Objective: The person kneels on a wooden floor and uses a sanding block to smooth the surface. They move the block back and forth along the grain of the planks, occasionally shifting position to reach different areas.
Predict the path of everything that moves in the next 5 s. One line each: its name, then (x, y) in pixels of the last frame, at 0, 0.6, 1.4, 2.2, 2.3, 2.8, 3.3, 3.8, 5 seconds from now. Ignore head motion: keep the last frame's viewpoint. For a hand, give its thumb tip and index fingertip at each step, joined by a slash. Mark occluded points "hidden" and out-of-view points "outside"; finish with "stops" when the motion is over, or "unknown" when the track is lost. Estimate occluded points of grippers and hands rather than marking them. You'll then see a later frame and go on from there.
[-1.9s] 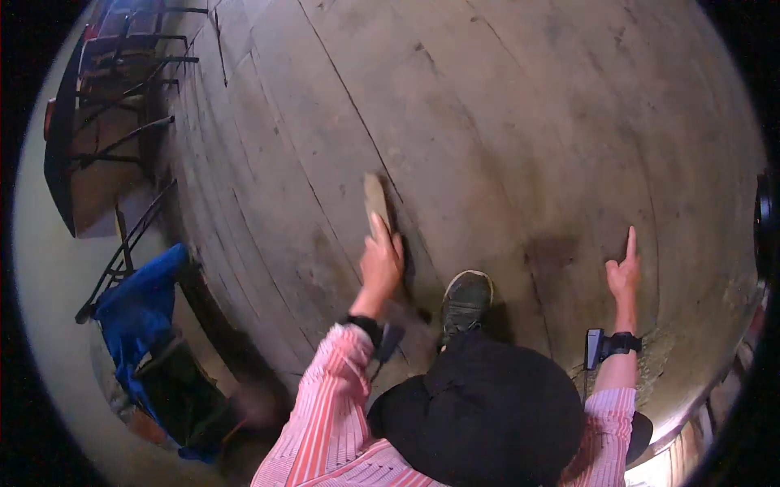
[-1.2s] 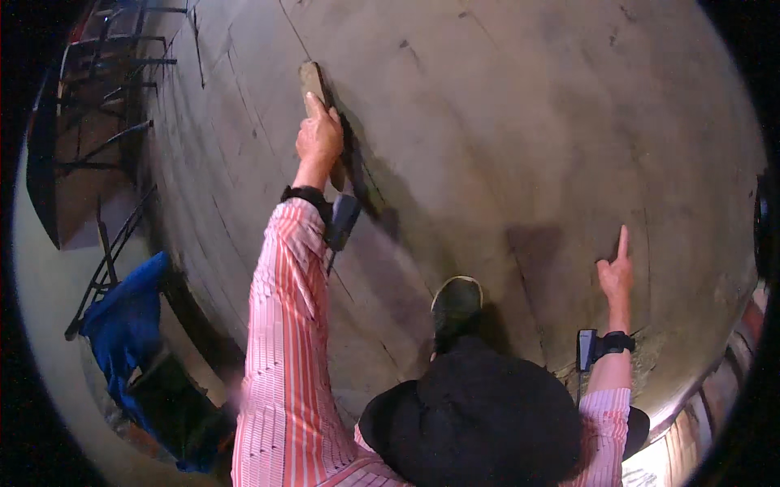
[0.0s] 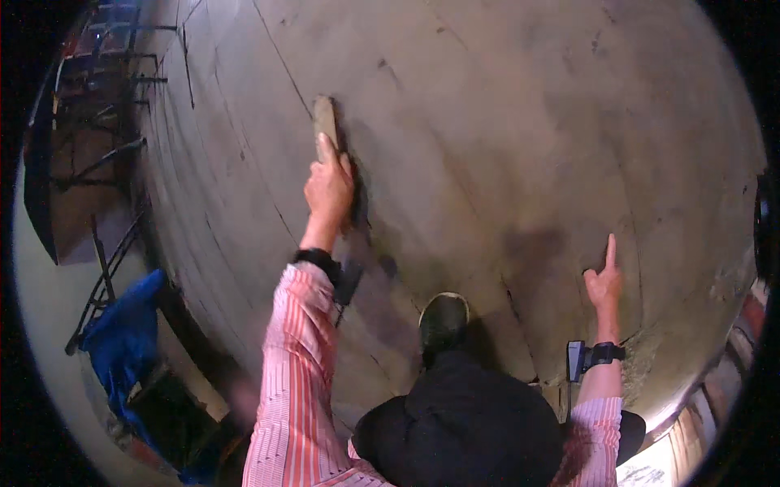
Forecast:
long wooden hand brush (sanding block): (327, 139) (380, 159) (480, 201) (583, 267) (579, 230) (576, 138) (595, 186) (609, 168) (582, 225)
left hand: (345, 159)/(319, 135) (401, 182)/(368, 153) (498, 232)/(466, 186) (471, 214)/(445, 153) stops
right hand: (592, 275)/(613, 234) (581, 269)/(605, 230) (481, 273)/(505, 236) (576, 304)/(592, 278) (574, 274)/(589, 244) (582, 191)/(587, 154) (606, 237)/(606, 197) (612, 219)/(620, 180) (577, 264)/(590, 233)

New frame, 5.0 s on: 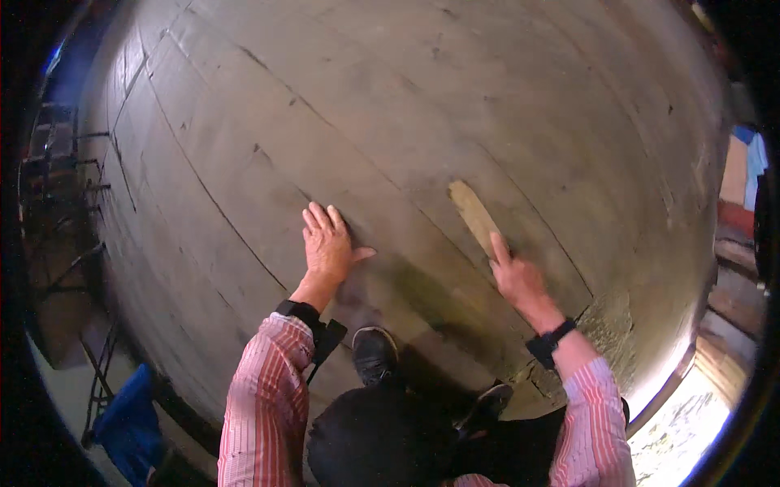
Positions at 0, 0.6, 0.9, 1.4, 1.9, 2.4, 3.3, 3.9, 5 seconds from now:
long wooden hand brush (sanding block): (481, 225) (364, 119) (452, 236) (416, 205) (435, 215) (383, 173) (360, 151) (314, 116) (348, 205)
left hand: (369, 253)/(326, 205) (373, 253)/(330, 208) (373, 253)/(331, 206) (373, 254)/(332, 207) (351, 240)/(301, 200) unknown
right hand: (490, 263)/(491, 229) (387, 160)/(379, 123) (475, 277)/(466, 241) (452, 240)/(432, 208) (455, 258)/(450, 219) (419, 215)/(399, 178) (396, 199)/(377, 158) (346, 159)/(328, 122) (380, 245)/(354, 206)

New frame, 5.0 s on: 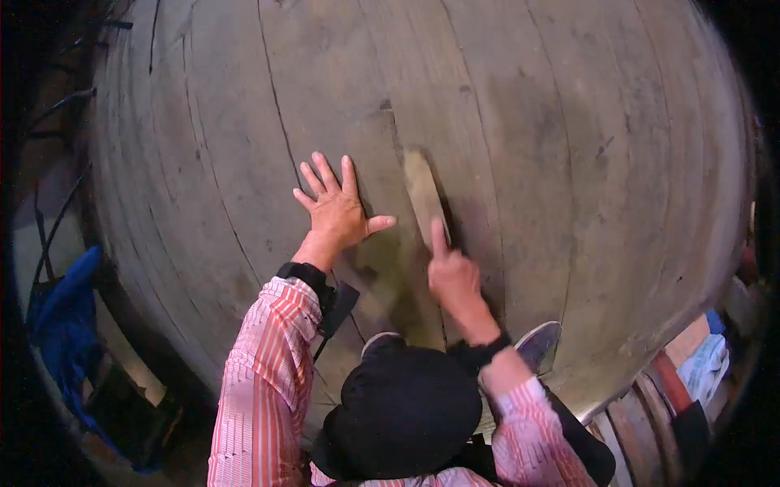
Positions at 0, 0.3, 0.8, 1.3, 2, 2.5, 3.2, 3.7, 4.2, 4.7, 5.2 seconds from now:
long wooden hand brush (sanding block): (428, 205) (409, 175) (404, 190) (411, 191) (407, 130) (385, 34) (394, 98) (377, 127) (434, 214) (399, 78) (389, 107)
right hand: (437, 258)/(438, 214) (427, 233)/(423, 188) (414, 251)/(416, 202) (421, 246)/(422, 197) (429, 187)/(425, 140) (402, 83)/(402, 37) (408, 152)/(414, 102) (399, 185)/(397, 135) (444, 260)/(445, 221) (417, 137)/(419, 88) (405, 165)/(409, 115)

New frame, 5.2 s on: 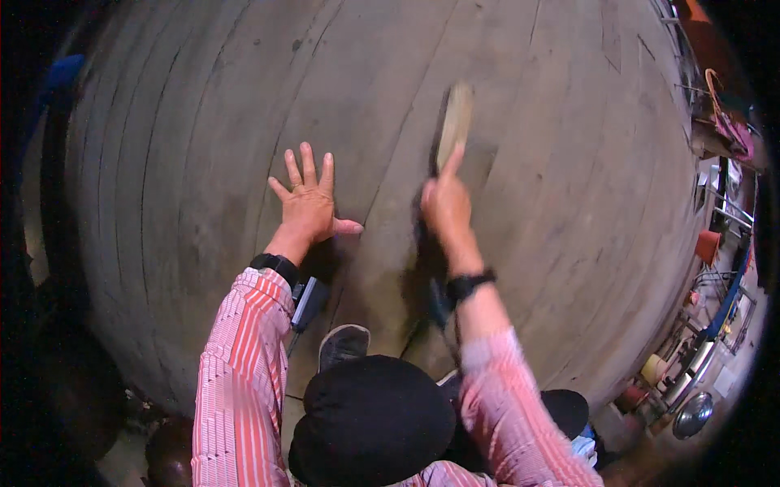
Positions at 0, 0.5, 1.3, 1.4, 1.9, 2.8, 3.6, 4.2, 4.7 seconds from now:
long wooden hand brush (sanding block): (455, 133) (431, 241) (439, 190) (437, 194) (449, 69) (423, 86) (353, 265) (434, 77) (422, 178)
left hand: (356, 231)/(323, 156) (357, 233)/(321, 155) (355, 232)/(323, 155) (355, 232)/(323, 156) (356, 232)/(325, 157) (357, 233)/(323, 156) (319, 272)/(287, 207) (331, 281)/(292, 225) (333, 278)/(298, 223)
right hand: (432, 188)/(465, 151) (417, 283)/(444, 246) (420, 240)/(454, 202) (412, 243)/(448, 207) (425, 118)/(462, 81) (409, 139)/(443, 97) (366, 317)/(367, 276) (434, 135)/(448, 88) (418, 240)/(437, 195)

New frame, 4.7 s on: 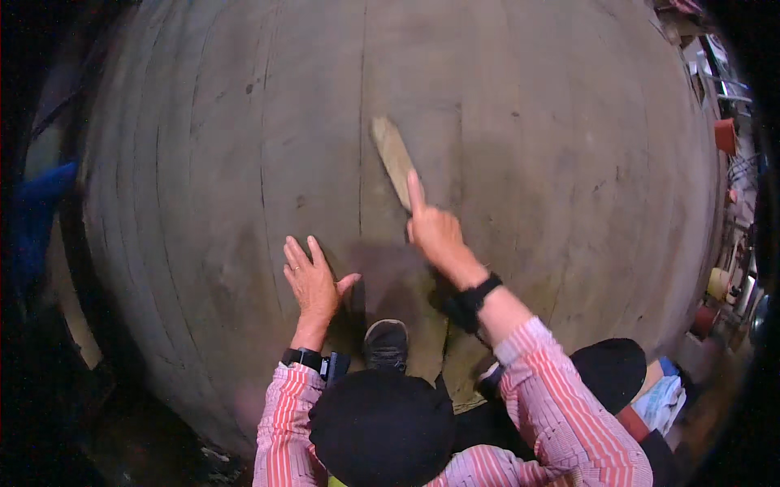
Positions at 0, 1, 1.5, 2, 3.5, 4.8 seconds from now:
long wooden hand brush (sanding block): (399, 164) (379, 67) (463, 234) (486, 158) (553, 104) (541, 162)
left hand: (354, 278)/(308, 239) (360, 251)/(321, 201) (352, 249)/(311, 198) (347, 252)/(307, 200) (341, 248)/(306, 195) (460, 271)/(415, 222)
right hand: (417, 220)/(416, 174) (398, 114)/(397, 71) (459, 279)/(473, 249) (478, 205)/(494, 172) (554, 137)/(555, 110) (537, 210)/(545, 175)

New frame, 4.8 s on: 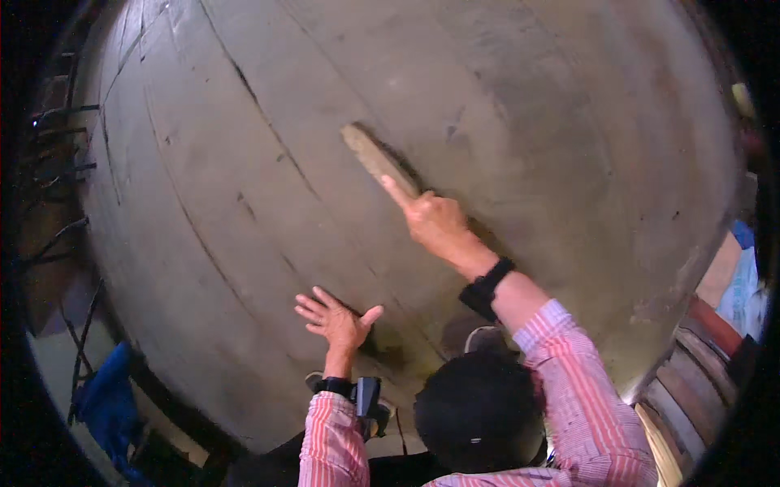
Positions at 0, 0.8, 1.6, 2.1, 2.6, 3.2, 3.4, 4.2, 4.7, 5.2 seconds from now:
long wooden hand brush (sanding block): (380, 166) (502, 308) (387, 78) (519, 266) (444, 98) (544, 239) (557, 271) (511, 156) (508, 224) (426, 102)
left hand: (382, 311)/(313, 292) (371, 309)/(303, 287) (372, 310)/(303, 289) (365, 309)/(300, 287) unknown
right hand: (417, 216)/(391, 178) (518, 336)/(511, 315) (411, 121)/(394, 81) (528, 312)/(527, 282) (470, 146)/(455, 109) (545, 281)/(550, 251) (558, 305)/(565, 280) (521, 203)/(523, 170) (518, 266)/(519, 240) (440, 146)/(433, 114)

